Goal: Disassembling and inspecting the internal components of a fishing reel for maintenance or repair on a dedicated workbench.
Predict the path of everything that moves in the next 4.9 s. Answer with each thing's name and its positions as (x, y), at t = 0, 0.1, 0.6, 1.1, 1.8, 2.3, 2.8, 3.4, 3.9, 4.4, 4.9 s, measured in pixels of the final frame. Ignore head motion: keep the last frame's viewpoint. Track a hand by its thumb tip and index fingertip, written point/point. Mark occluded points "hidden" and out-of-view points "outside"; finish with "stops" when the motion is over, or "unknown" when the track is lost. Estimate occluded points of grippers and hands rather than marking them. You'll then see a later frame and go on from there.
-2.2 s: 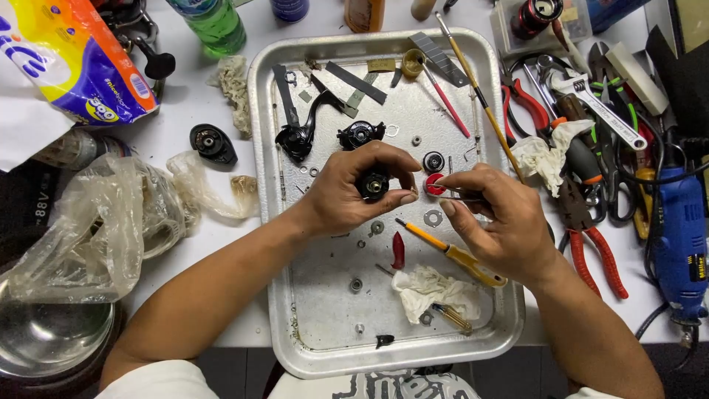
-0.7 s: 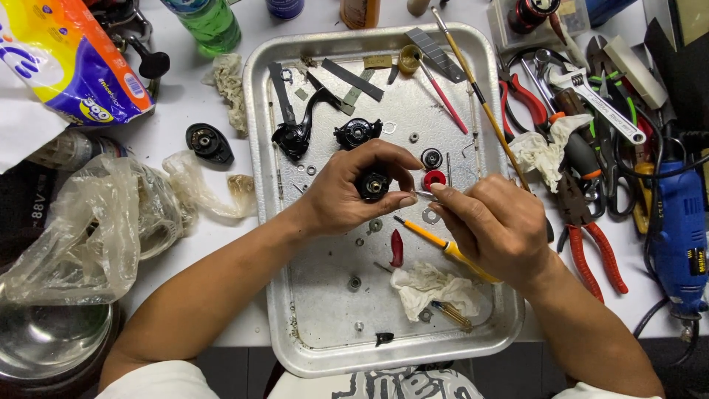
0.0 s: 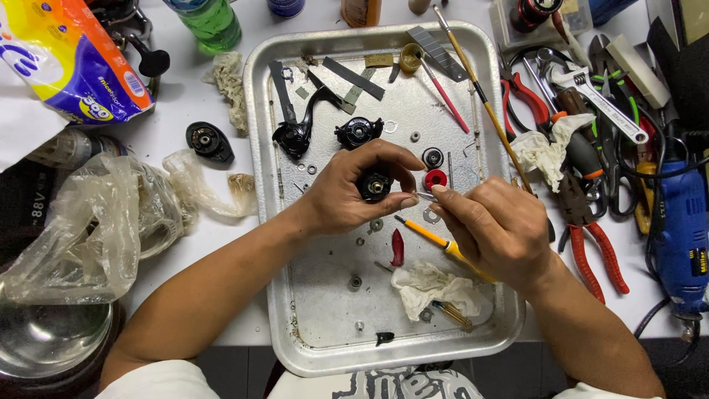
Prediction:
black fishing reel body: (373, 184) (374, 184) (373, 184) (372, 184) (373, 182) (390, 171) (395, 195) (413, 204) stops
metal tweezers: (430, 196) (429, 196) (430, 197) (430, 198) (434, 196) (460, 185) (450, 196) (429, 207) (425, 208) stops
left hand: (417, 200)/(422, 164) (416, 199)/(421, 163) (416, 199)/(422, 163) (417, 201)/(422, 165) (416, 205)/(421, 166) (405, 189)/(421, 160) (418, 211)/(416, 181) (419, 221)/(441, 192) stops
right hand: (439, 202)/(432, 193) (440, 204)/(431, 193) (439, 202)/(429, 191) (441, 205)/(432, 193) (447, 201)/(438, 193) (462, 188)/(458, 177) (454, 200)/(450, 190) (440, 217)/(435, 203) (436, 221)/(434, 205) stops

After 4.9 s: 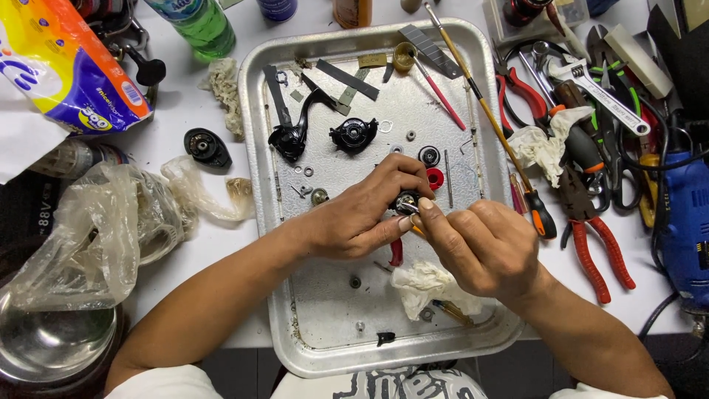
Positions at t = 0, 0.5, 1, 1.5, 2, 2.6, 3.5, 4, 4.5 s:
left hand: (412, 222)/(432, 193) (411, 222)/(432, 196) (412, 222)/(428, 200) (411, 222)/(427, 203) (411, 225)/(426, 205) (409, 226)/(425, 206) stops
right hand: (427, 218)/(421, 202) (427, 218)/(421, 203) (429, 220)/(424, 208) (429, 216)/(421, 211) (426, 220)/(417, 215) (428, 220)/(415, 215) (421, 223)/(418, 210) (421, 226)/(422, 213) (423, 227)/(421, 216)

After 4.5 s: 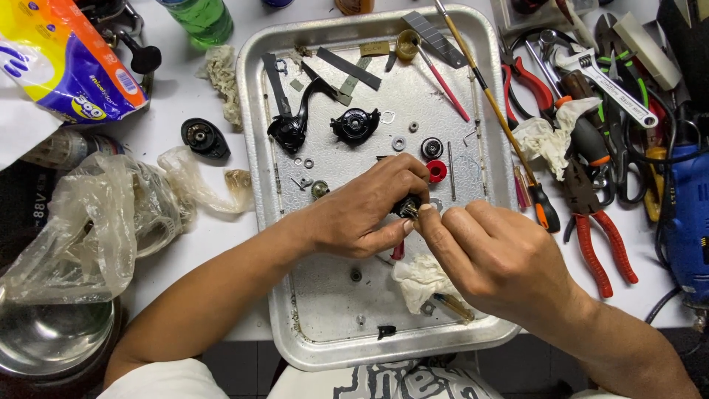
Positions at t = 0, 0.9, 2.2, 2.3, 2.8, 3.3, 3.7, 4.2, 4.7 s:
black fishing reel body: (408, 206) (408, 207) (400, 209) (399, 209) (401, 209) (402, 208) (401, 216) (397, 226) (398, 226)
left hand: (415, 223)/(425, 202) (410, 221)/(424, 200) (409, 226)/(422, 209) (409, 225)/(420, 211) (409, 226)/(424, 207) (411, 224)/(424, 204) (408, 234)/(418, 211) (400, 242)/(418, 220) (397, 243)/(419, 221)
right hand: (428, 220)/(425, 208) (430, 220)/(429, 210) (414, 225)/(414, 203) (416, 225)/(416, 203) (418, 227)/(417, 207) (427, 227)/(421, 208) (426, 237)/(424, 205) (423, 238)/(413, 207) (423, 234)/(409, 202)

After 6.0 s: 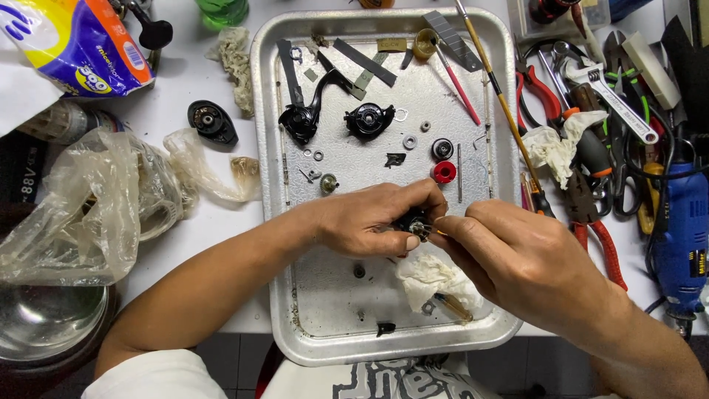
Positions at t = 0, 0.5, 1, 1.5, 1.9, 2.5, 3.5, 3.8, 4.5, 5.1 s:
black fishing reel body: (413, 223) (413, 222) (414, 220) (413, 219) (413, 221) (413, 221) (411, 223) (408, 226) (411, 172) (397, 132)
metal tweezers: (433, 231) (430, 229) (428, 225) (427, 225) (432, 223) (429, 223) (454, 210) (496, 153) (496, 188) (455, 226)
left hand: (419, 242)/(434, 222) (417, 242)/(433, 223) (418, 240)/(434, 220) (417, 238)/(432, 221) (417, 239)/(431, 222) (420, 239)/(433, 223) (414, 241)/(427, 231) (414, 249)/(426, 233) (425, 193)/(433, 169) (406, 145)/(413, 113)
right hand: (437, 243)/(444, 224) (436, 236)/(444, 227) (434, 236)/(449, 233) (434, 234)/(444, 230) (438, 232)/(444, 220) (444, 230)/(439, 210) (455, 226)/(463, 198) (482, 156)/(491, 143) (472, 191)/(483, 178) (451, 234)/(457, 228)

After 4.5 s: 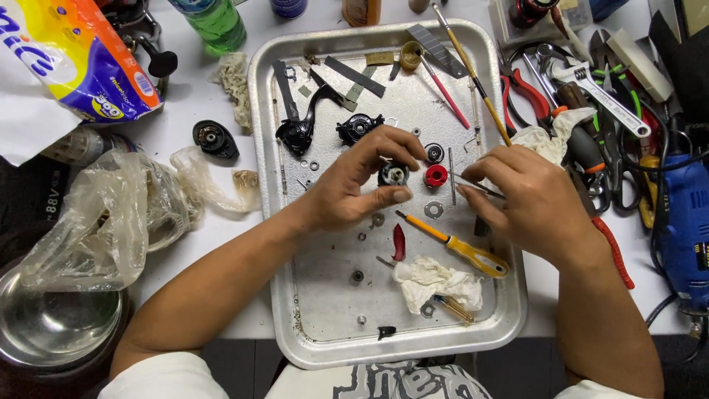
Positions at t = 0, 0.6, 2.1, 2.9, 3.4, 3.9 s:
black fishing reel body: (393, 174) (380, 138) (379, 137) (396, 153) (396, 159) (396, 161)
metal tweezers: (479, 186) (443, 226) (444, 234) stops
small silver ball bearing: (397, 148) (397, 148) hidden (437, 146) (420, 162) (420, 160)
left hand: (408, 193)/(413, 170) (388, 149)/(394, 119) (389, 152)/(389, 117) (399, 169)/(409, 137) (406, 179)/(415, 145) (406, 180)/(416, 147)
right hand: (462, 191)/(472, 178) (444, 234)/(451, 228) (414, 153)/(412, 139) (431, 157)/(446, 129) (419, 175)/(425, 159) (415, 179)/(420, 161)

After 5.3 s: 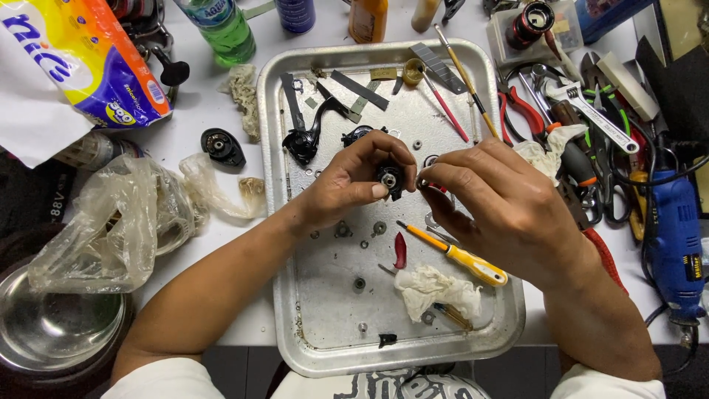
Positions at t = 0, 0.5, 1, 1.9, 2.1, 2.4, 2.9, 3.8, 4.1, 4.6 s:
black fishing reel body: (389, 178) (385, 185) (385, 188) (364, 174) (366, 175) (367, 172) (367, 176) (385, 177) stops
small silver ball bearing: (422, 183) (443, 148) (441, 145) (425, 154) (416, 155) (409, 159) (410, 158) (400, 177) stops
left hand: (385, 190)/(408, 161) (377, 200)/(416, 158) (382, 207)/(432, 146) (394, 183)/(402, 155) (408, 178)/(410, 157) (407, 173)/(405, 156) (406, 174)/(406, 168) (414, 184)/(412, 169) (415, 187)/(417, 173) (403, 197)/(415, 176)
right hand: (426, 184)/(428, 174) (447, 155)/(446, 136) (450, 155)/(445, 133) (430, 166)/(429, 144) (423, 168)/(423, 143) (417, 170)/(415, 146) (415, 169)/(413, 145) (403, 181)/(400, 169) (405, 187)/(395, 175) (404, 192)/(403, 173)

